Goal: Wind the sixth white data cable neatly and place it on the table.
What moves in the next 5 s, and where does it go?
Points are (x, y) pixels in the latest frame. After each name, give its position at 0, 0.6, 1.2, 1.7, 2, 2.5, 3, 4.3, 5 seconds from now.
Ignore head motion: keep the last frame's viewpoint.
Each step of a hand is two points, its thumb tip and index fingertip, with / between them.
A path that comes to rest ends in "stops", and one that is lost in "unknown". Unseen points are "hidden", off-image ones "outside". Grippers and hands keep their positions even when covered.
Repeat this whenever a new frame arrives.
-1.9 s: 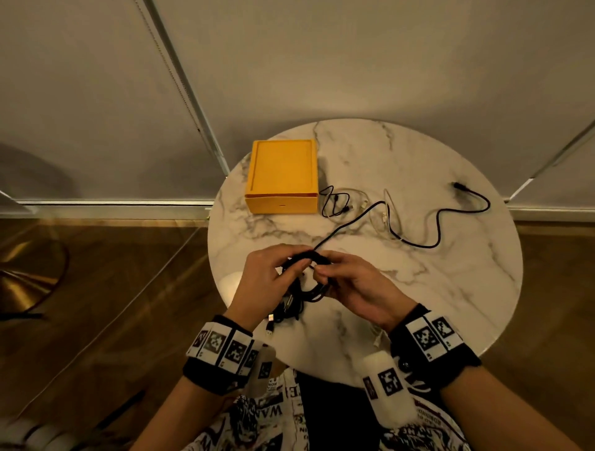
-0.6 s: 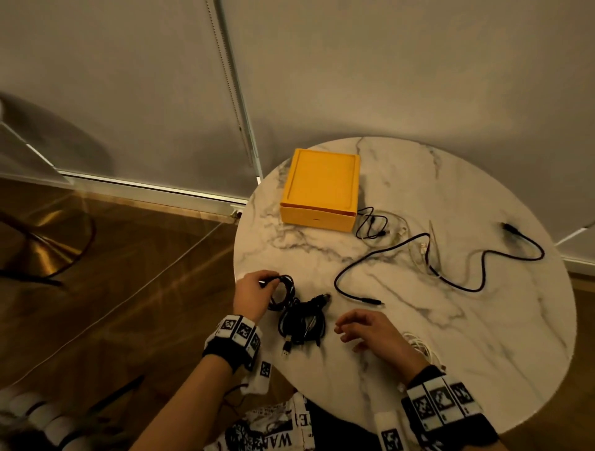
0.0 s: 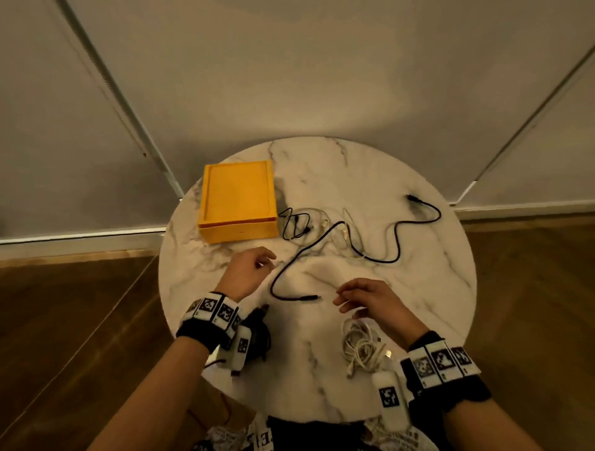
thick black cable: (354, 247) (360, 226) (371, 146) (366, 128) (359, 117) (325, 107) (313, 72) (417, 111) (376, 115)
white data cable: (343, 235) (343, 235) (356, 210) (340, 193) (338, 205) (344, 256) stops
left hand: (270, 266)/(276, 259) (351, 212)/(346, 220) (356, 113)/(358, 123) (371, 89)/(374, 102) (350, 54)/(358, 69) (358, 19)/(362, 42) outside (314, 206)/(309, 218) (288, 113)/(305, 120)
right hand: (345, 295)/(338, 294) (387, 278)/(380, 272) (378, 231)/(378, 230) (352, 171)/(361, 184) (359, 191)/(360, 193) (348, 160)/(353, 148) (353, 177)/(354, 196) (467, 83)/(448, 88) (381, 131)/(382, 131)

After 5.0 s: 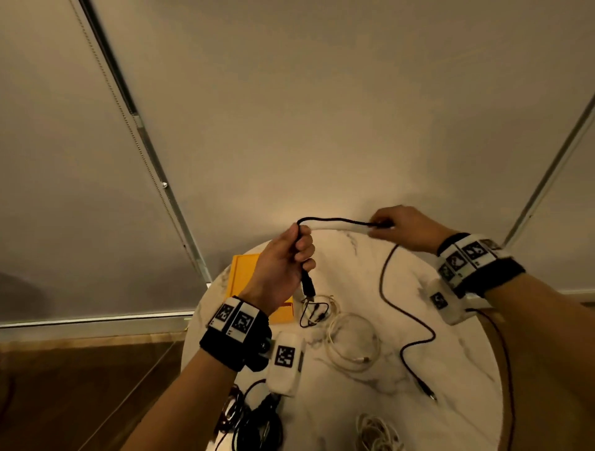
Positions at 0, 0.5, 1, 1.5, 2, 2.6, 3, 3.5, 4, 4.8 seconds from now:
thick black cable: (363, 224) (362, 263) (345, 285) (374, 270) (342, 263) (296, 204) (275, 215) (289, 242) (290, 249) (294, 258)
left hand: (296, 227)/(307, 232) (313, 202)/(312, 227) (297, 180)/(319, 178) (332, 218)/(329, 241) (334, 240)/(369, 257) (292, 148)/(332, 162) (270, 153)/(305, 156) (292, 214)/(288, 249) (290, 218)/(297, 260) (301, 223)/(320, 226)
right hand: (371, 234)/(373, 233) (320, 217)/(318, 211) (323, 248)/(332, 266) (342, 232)/(357, 237) (329, 230)/(332, 237) (294, 200)/(295, 207) (272, 244)/(274, 244) (297, 239)/(298, 244) (315, 238)/(309, 238) (293, 300)/(283, 286)

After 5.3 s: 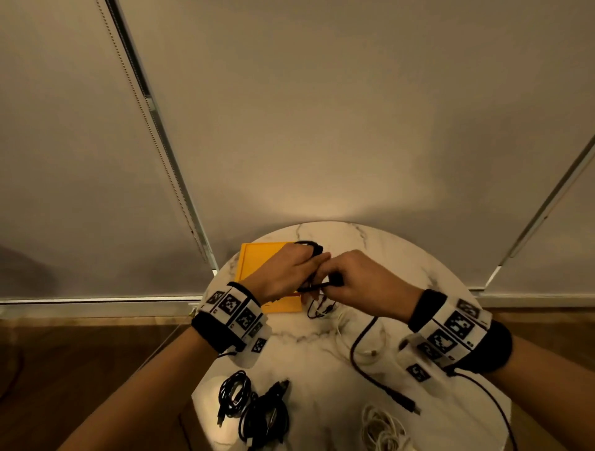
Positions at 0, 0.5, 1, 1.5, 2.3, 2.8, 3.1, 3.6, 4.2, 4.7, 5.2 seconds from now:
thick black cable: (314, 274) (316, 278) (317, 289) (303, 282) (301, 302) (305, 316) (301, 327) (309, 334) (312, 320) (312, 311) (318, 324)
left hand: (327, 250)/(310, 274) (327, 266)/(314, 289) (321, 269)/(320, 272) (295, 253)/(302, 265) (291, 272)/(291, 290) (319, 299)/(310, 314) (311, 293)/(315, 321) (312, 298)/(307, 317) (318, 280)/(319, 311) (310, 269)/(305, 299) (311, 287)/(314, 287)
right hand: (324, 286)/(316, 288) (328, 277)/(317, 278) (324, 279)/(325, 294) (324, 308)/(324, 310) (307, 326)/(302, 331) (306, 351)/(307, 358) (307, 331)/(314, 326) (320, 315)/(319, 308) (331, 292)/(330, 294) (326, 286)/(322, 288) (317, 297)/(307, 300)

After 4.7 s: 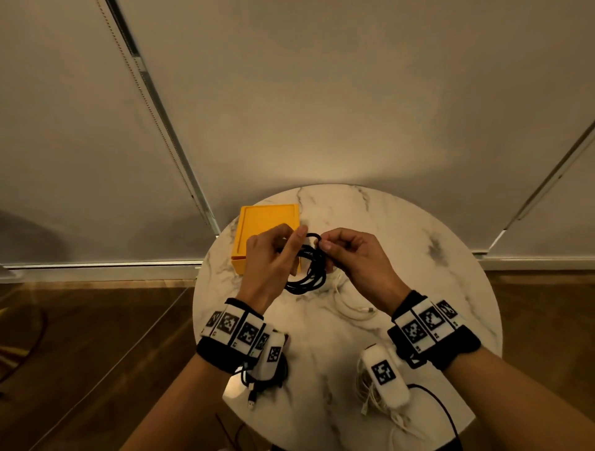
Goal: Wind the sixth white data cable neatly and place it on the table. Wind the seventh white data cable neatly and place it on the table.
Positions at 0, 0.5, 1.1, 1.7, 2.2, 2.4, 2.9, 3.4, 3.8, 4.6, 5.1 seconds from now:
thick black cable: (306, 267) (313, 280) (302, 296) (322, 300) (324, 307) (321, 308) (315, 303) (315, 305) (298, 303) (240, 339) (243, 336)
left hand: (303, 224)/(298, 255) (305, 243)/(309, 245) (305, 243)/(300, 265) (315, 287)/(319, 264) (317, 291)/(320, 276) (316, 295)/(316, 283) (307, 292)/(306, 277) (303, 300)/(306, 281) (285, 301)/(290, 290) (226, 334)/(226, 329) (247, 307)/(256, 305)
right hand: (321, 243)/(317, 245) (312, 254)/(302, 257) (302, 276)/(304, 293) (325, 283)/(319, 285) (329, 286)/(327, 300) (322, 304)/(324, 294) (332, 283)/(321, 289) (326, 282)/(317, 290) (327, 296)/(320, 295) (300, 343)/(295, 349) (334, 319)/(327, 321)

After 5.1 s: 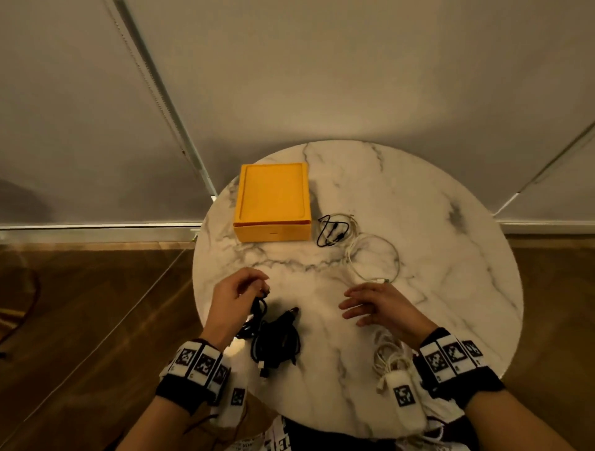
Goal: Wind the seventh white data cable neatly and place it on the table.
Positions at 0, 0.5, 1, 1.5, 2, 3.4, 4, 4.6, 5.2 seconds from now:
short thin black cable: (332, 231) (332, 231) (346, 187) (381, 255) (408, 272) (315, 350) (354, 349) (347, 331) (329, 348)
left hand: (256, 281)/(266, 280) (333, 245)/(333, 239) (347, 194)/(358, 194) (369, 261)/(382, 253) (351, 297)/(351, 324) (316, 310)/(329, 299) (337, 346)/(359, 363) (342, 332)/(361, 353) (275, 314)/(267, 329)
right hand: (353, 294)/(345, 296) (407, 317)/(408, 305) (404, 309)/(403, 293) (395, 264)/(392, 246) (476, 247)/(467, 245) (319, 391)/(330, 399) (354, 355)/(356, 349) (356, 319)/(353, 318) (368, 377)/(354, 369)

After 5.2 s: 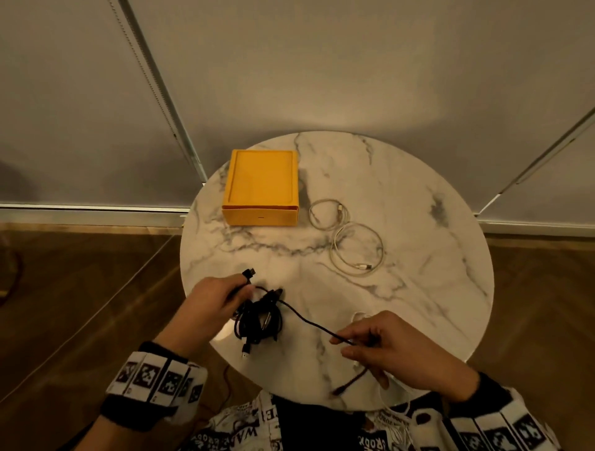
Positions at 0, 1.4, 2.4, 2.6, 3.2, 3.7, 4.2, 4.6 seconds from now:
short thin black cable: (307, 321) (287, 269) (329, 329) (324, 333) (308, 325) (295, 351) (287, 336) (307, 323)
left hand: (256, 289)/(249, 304) (287, 251)/(299, 239) (324, 327)/(322, 352) (318, 314)/(316, 339) (302, 304)/(299, 321) (298, 330)/(290, 351) (285, 317)/(292, 312) (305, 308)/(311, 302)
right hand: (340, 346)/(328, 339) (276, 364)/(277, 362) (336, 319)/(328, 324) (326, 331)/(317, 333) (307, 326)/(307, 330) (295, 350)/(295, 353) (319, 338)/(317, 339) (317, 321)/(314, 318)

